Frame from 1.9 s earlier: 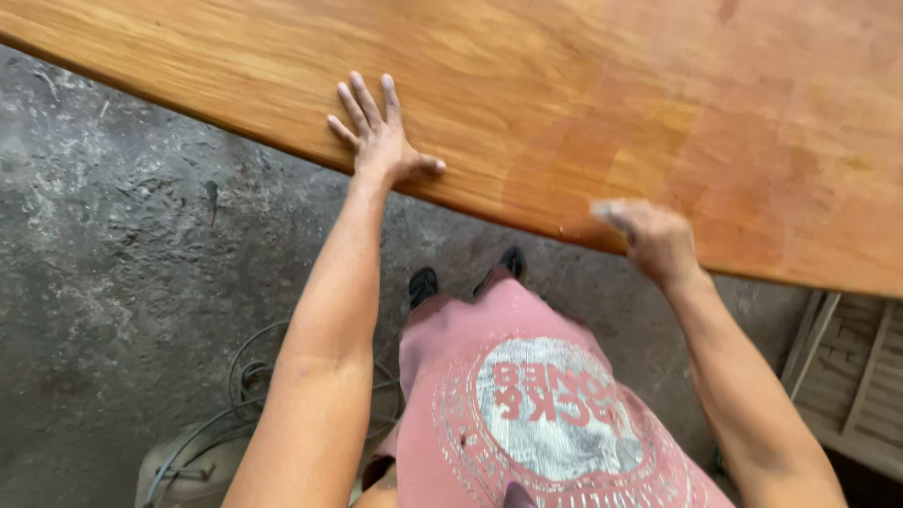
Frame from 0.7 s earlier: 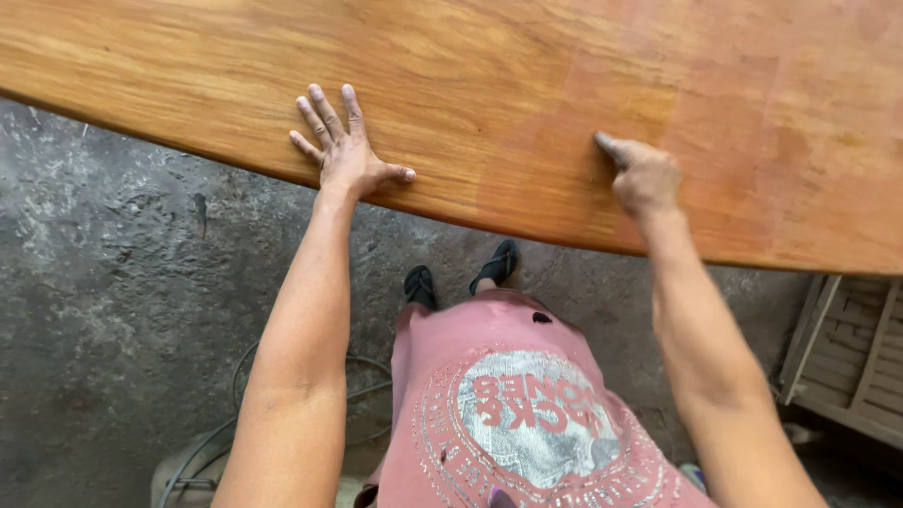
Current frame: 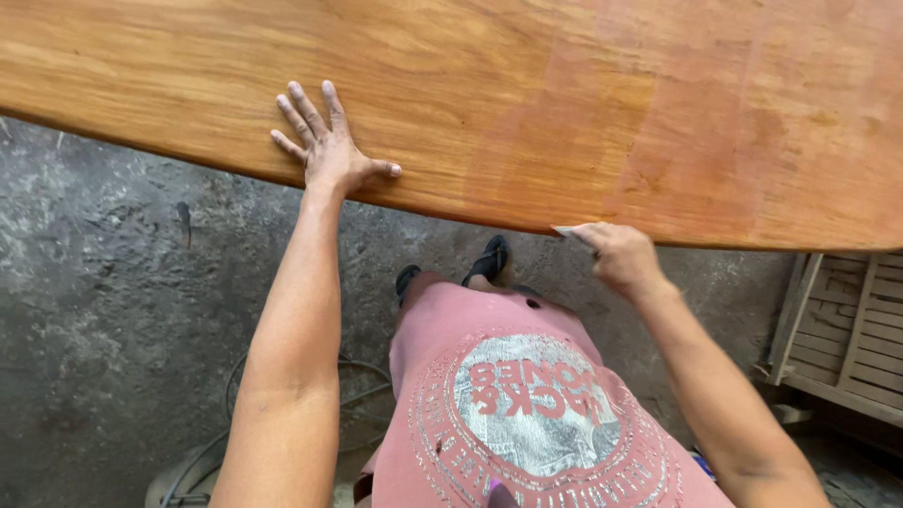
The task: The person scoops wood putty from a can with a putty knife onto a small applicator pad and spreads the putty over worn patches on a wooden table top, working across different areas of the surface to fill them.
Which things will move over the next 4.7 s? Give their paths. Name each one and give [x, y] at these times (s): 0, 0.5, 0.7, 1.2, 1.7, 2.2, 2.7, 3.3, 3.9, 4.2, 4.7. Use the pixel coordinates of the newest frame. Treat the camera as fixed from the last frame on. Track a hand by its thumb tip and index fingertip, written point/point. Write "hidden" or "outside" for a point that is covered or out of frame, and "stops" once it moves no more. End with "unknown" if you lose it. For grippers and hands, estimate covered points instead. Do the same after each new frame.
flat metal putty scraper: [574, 236] [591, 175] [579, 184] [477, 204] [570, 105] [513, 109] [513, 21] [532, 111] [550, 101] [605, 18] outside
left hand: [400, 173]/[321, 81] [401, 173]/[321, 82] [402, 175]/[323, 83] [404, 174]/[326, 85] [358, 99]/[315, 73] [336, 101]/[280, 68] [332, 105]/[280, 74] stops
right hand: [599, 225]/[579, 211] [598, 195]/[579, 182] [597, 182]/[578, 167] [507, 192]/[491, 180] [575, 113]/[568, 103] [510, 116]/[504, 99] [523, 34]/[509, 29] [547, 115]/[536, 103] [558, 111]/[548, 93] [613, 29]/[588, 15] outside

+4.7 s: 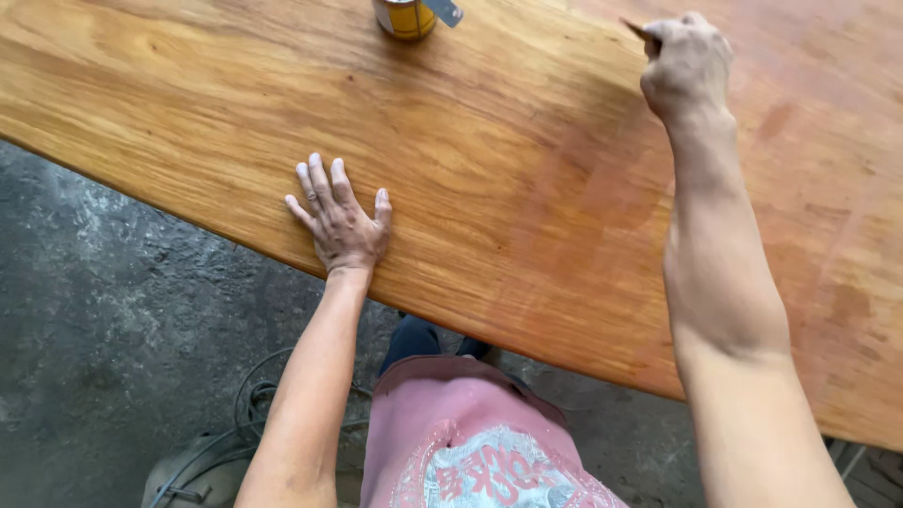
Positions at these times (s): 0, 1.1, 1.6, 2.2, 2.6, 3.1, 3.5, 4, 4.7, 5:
flat metal putty scraper: [642, 34] [624, 81] [536, 200] [615, 280] [699, 180] [579, 269] [581, 305] [605, 322] [682, 472] [686, 454]
left hand: [384, 194]/[335, 161] [390, 196]/[342, 162] [386, 195]/[337, 162] [374, 188]/[328, 158] [377, 186]/[330, 154] [378, 186]/[332, 153] [379, 187]/[330, 156] [379, 182]/[329, 150] [396, 258]/[366, 213] [383, 275]/[362, 240]
right hand: [658, 46]/[642, 45] [648, 87]/[632, 76] [544, 210]/[533, 202] [612, 288]/[614, 271] [702, 185]/[680, 178] [609, 275]/[578, 263] [598, 317]/[582, 298] [628, 326]/[616, 308] [677, 475]/[689, 470] [691, 464]/[702, 455]

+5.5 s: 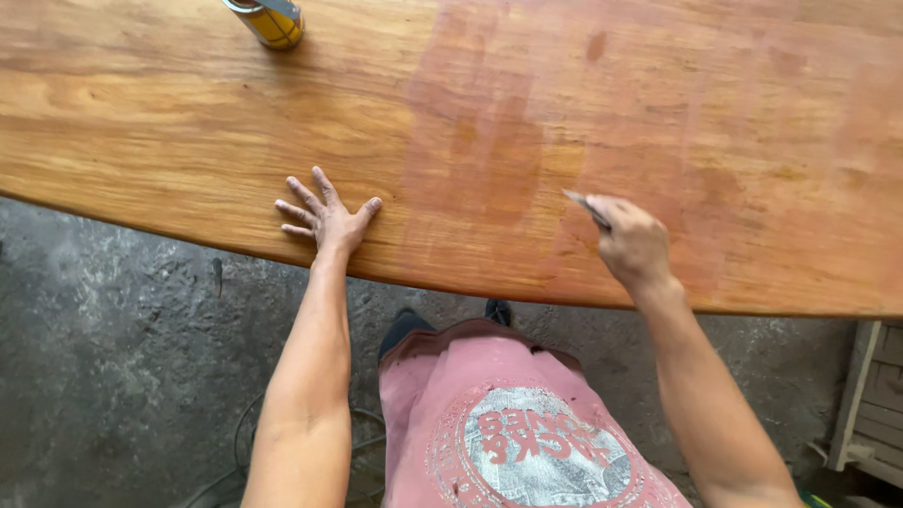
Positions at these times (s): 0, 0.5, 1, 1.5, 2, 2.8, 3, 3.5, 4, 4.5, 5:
flat metal putty scraper: [587, 209] [530, 226] [520, 184] [566, 158] [543, 191] [493, 274] [478, 279] [509, 265] [455, 282] [473, 378] [424, 289]
yellow can of wood putty: [272, 20] [272, 20] [272, 20] [272, 20] [272, 20] [272, 20] [272, 20] [272, 20] [272, 20] [319, 21] [187, 24]
long narrow metal putty knife: [278, 6] [278, 6] [278, 6] [278, 6] [278, 6] [278, 6] [278, 6] [278, 6] [278, 6] [324, 28] [189, 23]
left hand: [382, 198]/[312, 163] [382, 210]/[312, 172] [382, 208]/[312, 170] [383, 206]/[312, 169] [383, 208]/[313, 170] [336, 273]/[328, 243] [307, 263]/[306, 266] [280, 272]/[259, 249] [272, 144]/[228, 80] [324, 44]/outside [194, 48]/[206, 4]
right hand: [596, 209]/[591, 198] [526, 224]/[522, 200] [533, 189]/[522, 182] [582, 171]/[574, 164] [563, 201]/[542, 192] [499, 286]/[502, 277] [480, 285]/[482, 271] [511, 262]/[514, 255] [462, 285]/[472, 278] [480, 379]/[490, 372] [429, 292]/[442, 283]

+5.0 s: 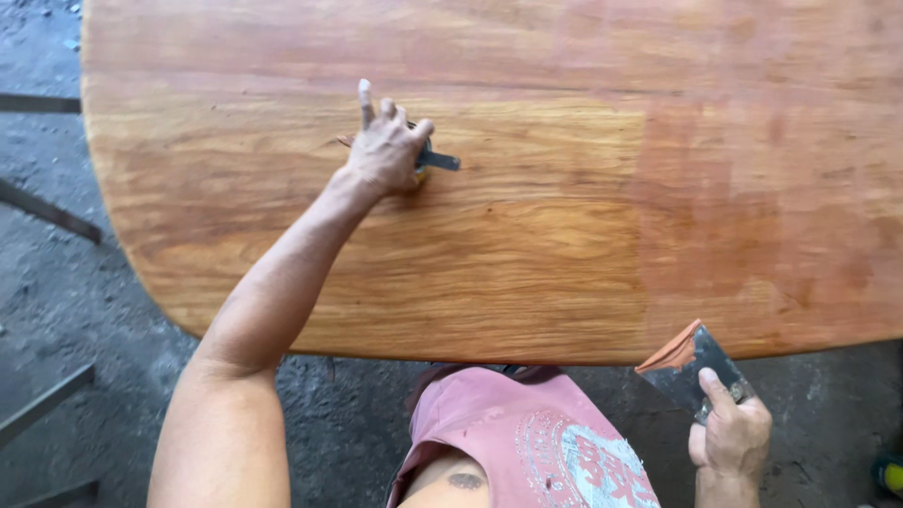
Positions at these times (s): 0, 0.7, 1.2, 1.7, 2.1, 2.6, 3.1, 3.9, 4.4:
flat metal putty scraper: [691, 368] [597, 178] [530, 111] [541, 93] [517, 83] [521, 134] [525, 89] [526, 97] [535, 110]
yellow can of wood putty: [411, 155] [348, 149] stops
long narrow metal putty knife: [426, 158] [344, 148] stops
left hand: [412, 175]/[423, 134] [403, 232]/[378, 219] [407, 235]/[369, 218] stops
right hand: [707, 372]/[708, 361] [609, 181]/[602, 163] [532, 111]/[520, 94] [539, 97]/[527, 94] [524, 91]/[517, 90] [543, 113]/[531, 111] [545, 101]/[534, 96] stops

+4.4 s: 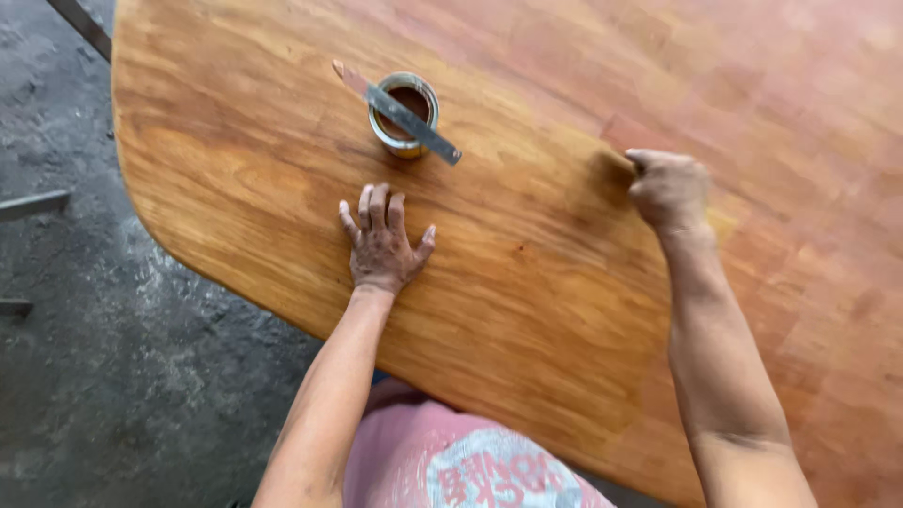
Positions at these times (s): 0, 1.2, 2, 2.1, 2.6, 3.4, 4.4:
flat metal putty scraper: [625, 159] [619, 137] [654, 132] [632, 118] [622, 138] [670, 149] [628, 147]
right hand: [644, 151]/[631, 141] [631, 145]/[630, 141] [635, 138]/[629, 132] [633, 130]/[623, 125] [632, 150]/[632, 129] [681, 163]/[665, 145] [623, 163]/[622, 139]

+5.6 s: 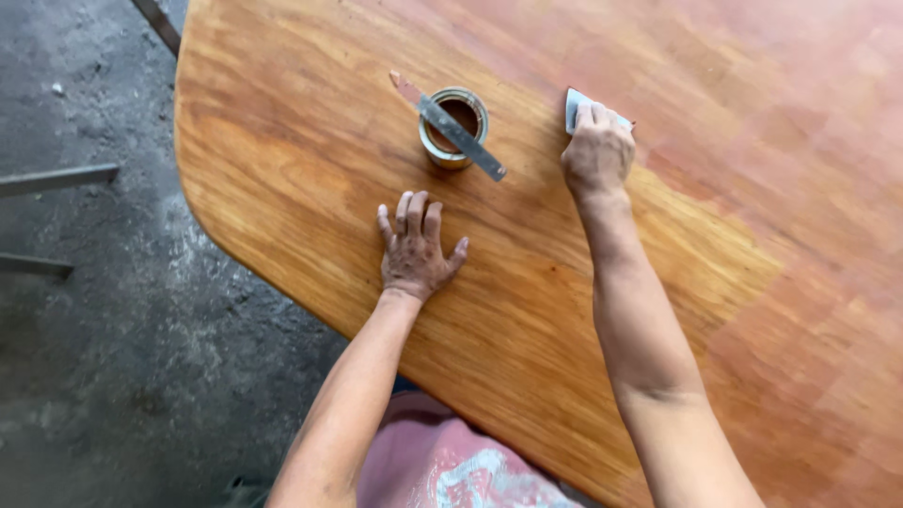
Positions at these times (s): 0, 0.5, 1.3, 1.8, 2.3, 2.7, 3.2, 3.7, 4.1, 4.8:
flat metal putty scraper: [590, 113] [537, 164] [646, 88] [620, 116] [678, 117] [701, 115] [643, 480] outside outside [538, 285]
yellow can of wood putty: [453, 128] [453, 128] [453, 128] [453, 128] [453, 128] [453, 128] [453, 128] [500, 160] [653, 289] [654, 282]
long narrow metal putty knife: [449, 127] [449, 127] [449, 127] [449, 127] [449, 127] [449, 127] [449, 127] [500, 159] [660, 296] [659, 296]
left hand: [464, 241]/[435, 203] [465, 241]/[437, 202] [465, 247]/[438, 208] [468, 246]/[440, 208] [466, 247]/[439, 207] [465, 244]/[439, 205] [469, 205]/[422, 151] [532, 186]/[496, 135] [654, 303]/[640, 251] [366, 50]/[338, 9]
right hand: [579, 135]/[575, 121] [558, 161]/[556, 149] [644, 76]/[635, 60] [659, 93]/[643, 86] [695, 104]/[689, 97] [709, 125]/[696, 109] [651, 467]/[660, 457] outside outside [561, 287]/[563, 262]

